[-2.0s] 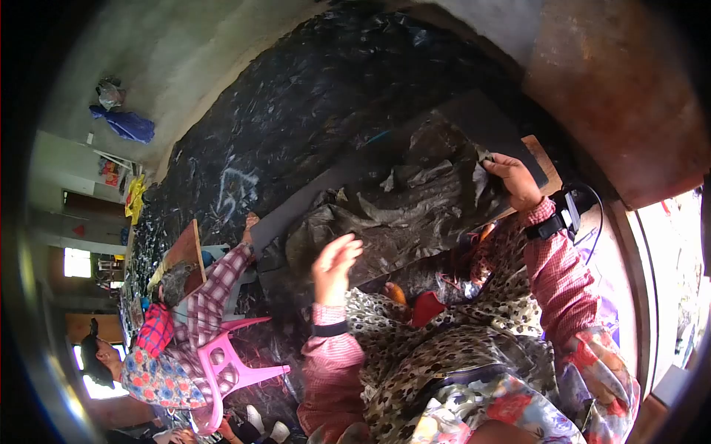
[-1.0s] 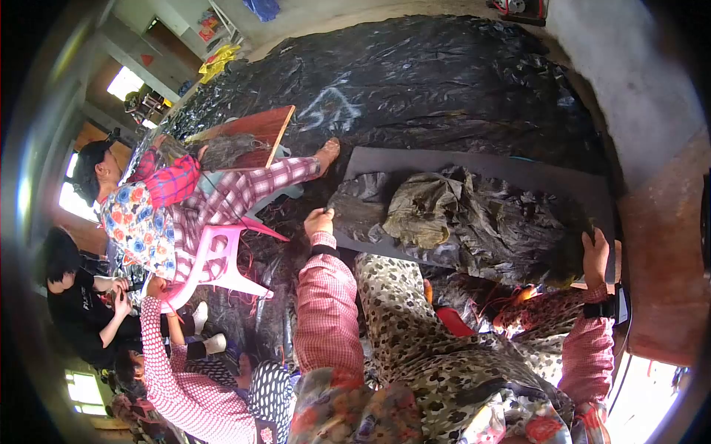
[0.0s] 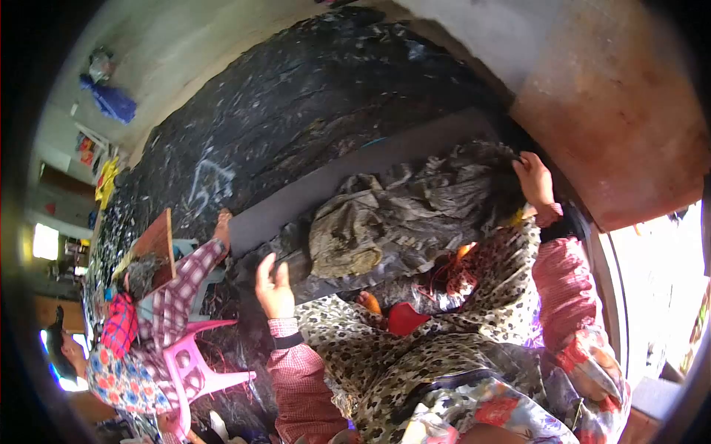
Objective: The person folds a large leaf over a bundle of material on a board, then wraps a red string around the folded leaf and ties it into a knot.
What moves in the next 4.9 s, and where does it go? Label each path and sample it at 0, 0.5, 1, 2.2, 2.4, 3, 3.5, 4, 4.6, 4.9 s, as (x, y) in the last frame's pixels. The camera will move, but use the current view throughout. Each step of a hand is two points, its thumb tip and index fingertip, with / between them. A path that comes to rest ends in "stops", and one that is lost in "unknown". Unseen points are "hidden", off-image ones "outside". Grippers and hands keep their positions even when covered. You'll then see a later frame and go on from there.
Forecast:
dark green kelp leaf bundle: (400, 216) (415, 215) (422, 213) (459, 209) (471, 207) (454, 210) (447, 214) (424, 204) (479, 216) (470, 220)
left hand: (284, 268)/(267, 255) (267, 264)/(267, 255) (316, 263)/(316, 248) (471, 163)/(466, 160) (482, 155)/(478, 151) (455, 186)/(447, 169) (439, 207)/(434, 192) (492, 197)/(502, 189) (482, 179)/(489, 175) (480, 180)/(490, 175)
right hand: (516, 163)/(522, 158) (538, 185)/(538, 180) (528, 200)/(528, 191) (505, 228)/(506, 218) (507, 227)/(507, 218) (513, 228)/(515, 216) (526, 222)/(526, 216) (509, 224)/(506, 209) (507, 227)/(507, 206) (523, 241)/(522, 236)

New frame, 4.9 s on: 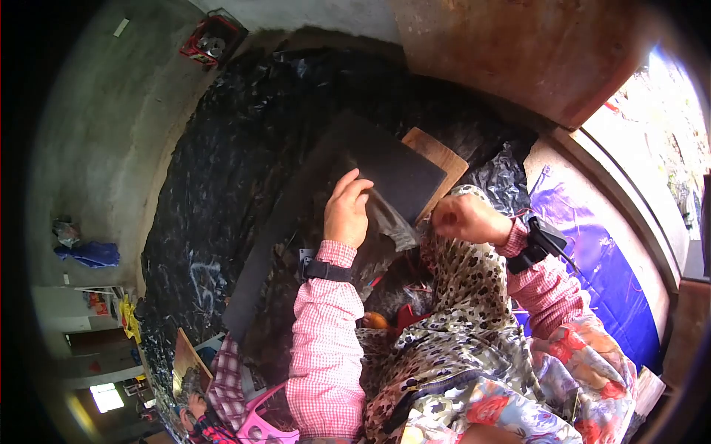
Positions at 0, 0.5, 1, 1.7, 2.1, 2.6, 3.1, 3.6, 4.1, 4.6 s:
dark green kelp leaf bundle: (367, 244) (314, 265) (305, 285) (296, 292) (302, 282) (301, 271) (315, 264) (308, 277) (293, 296) (321, 267)
left hand: (358, 196)/(364, 184) (330, 299)/(327, 287) (230, 413)/(213, 422) (251, 358)/(248, 352) (256, 354)/(247, 348) (260, 351)/(249, 346) (340, 303)/(326, 282) (286, 349)/(278, 343) (255, 349)/(259, 357) (252, 345)/(257, 351)
right hand: (443, 229)/(441, 223) (384, 193)/(391, 183) (391, 185)/(400, 177) (395, 178)/(401, 169) (363, 232)/(351, 216) (385, 223)/(378, 207) (412, 193)/(417, 186) (403, 183)/(404, 171) (398, 203)/(398, 194) (372, 228)/(371, 218)

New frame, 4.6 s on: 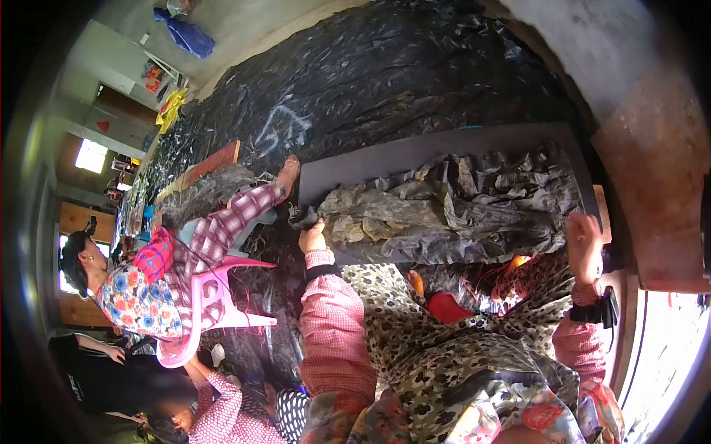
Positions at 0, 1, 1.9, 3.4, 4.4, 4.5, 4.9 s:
dark green kelp leaf bundle: (447, 206) (443, 205) (442, 207) (433, 200) (465, 198) (464, 200) (456, 201)
left hand: (317, 214)/(313, 223) (336, 209)/(331, 201) (318, 207)/(312, 203) (308, 205)/(291, 195) (370, 228)/(364, 204) (370, 230)/(365, 211) (387, 248)/(384, 238)
right hand: (568, 224)/(572, 217) (441, 251)/(440, 236) (454, 259)/(454, 244) (470, 245)/(473, 231) (437, 215)/(436, 200) (431, 202)/(433, 186) (459, 195)/(463, 189)

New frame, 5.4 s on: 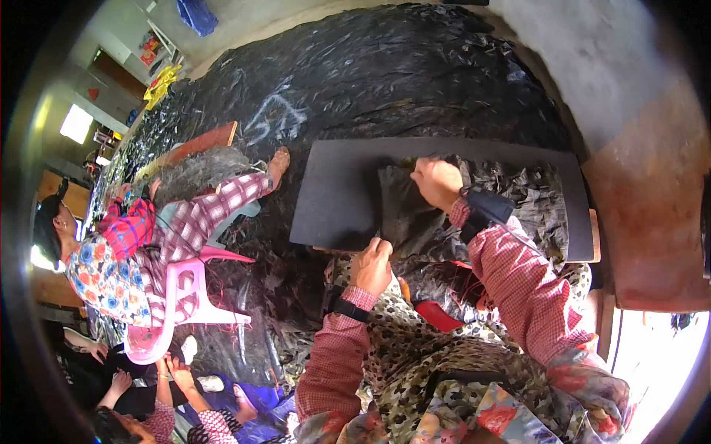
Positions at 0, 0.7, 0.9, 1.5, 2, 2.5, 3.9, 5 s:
dark green kelp leaf bundle: (467, 213) (472, 211) (470, 212) (470, 212) (466, 210) (470, 209) (480, 209) (489, 210)
left hand: (386, 265)/(386, 256) (385, 257)/(382, 249) (376, 261)/(375, 253) (410, 266)/(418, 244) (414, 266)/(418, 245) (423, 274)/(424, 249) (455, 260)/(460, 236) (478, 203)/(484, 198)
right hand: (413, 175)/(421, 172) (468, 215)/(481, 196) (471, 220)/(482, 198) (441, 187)/(448, 183) (412, 189)/(418, 178) (427, 213)/(419, 189) (438, 191)/(445, 184) (506, 211)/(490, 203)

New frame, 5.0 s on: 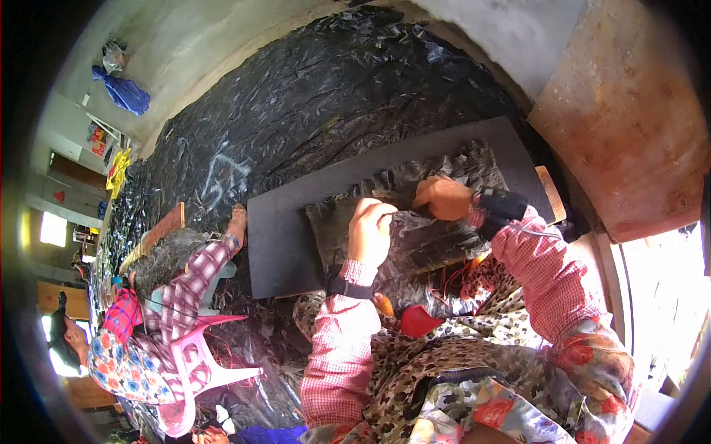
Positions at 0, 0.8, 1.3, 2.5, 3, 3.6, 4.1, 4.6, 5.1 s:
dark green kelp leaf bundle: (409, 216) (406, 218) (416, 213) (355, 228) (362, 230) (402, 213) stops
left hand: (389, 217)/(393, 210) (380, 236)/(367, 214) (423, 233)/(409, 207) (317, 228)/(315, 221) (313, 240)/(311, 248) (187, 265)/(191, 258) (288, 319)/(284, 307) (397, 294)/(393, 287) (429, 302)/(425, 292)
right hand: (433, 209)/(414, 207) (412, 211)/(410, 202) (502, 182)/(512, 175) (375, 263)/(366, 242) (396, 223)/(404, 198) (459, 209)/(458, 191) (372, 289)/(367, 279) (399, 335)/(393, 326) (367, 399)/(351, 376)

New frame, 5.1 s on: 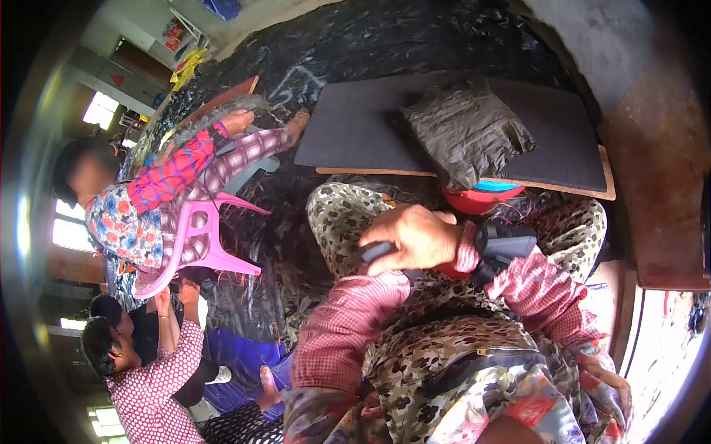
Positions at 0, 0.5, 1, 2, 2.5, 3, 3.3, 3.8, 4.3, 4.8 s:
left hand: (471, 220)/(469, 211) (208, 146)/(212, 137) (356, 174)/(356, 162) (449, 215)/(467, 211) (442, 188)/(443, 182) (441, 204)/(446, 197) (434, 175)/(442, 169) (412, 166)/(415, 156) (455, 210)/(459, 203) (408, 169)/(408, 161)
right hand: (376, 274)/(368, 245) (458, 163)/(457, 151) (486, 153)/(485, 147) (436, 254)/(433, 244) (434, 264)/(420, 253) (442, 275)/(432, 263) (438, 270)/(431, 261) (424, 265)/(429, 261) (514, 144)/(506, 157) (432, 270)/(426, 254)

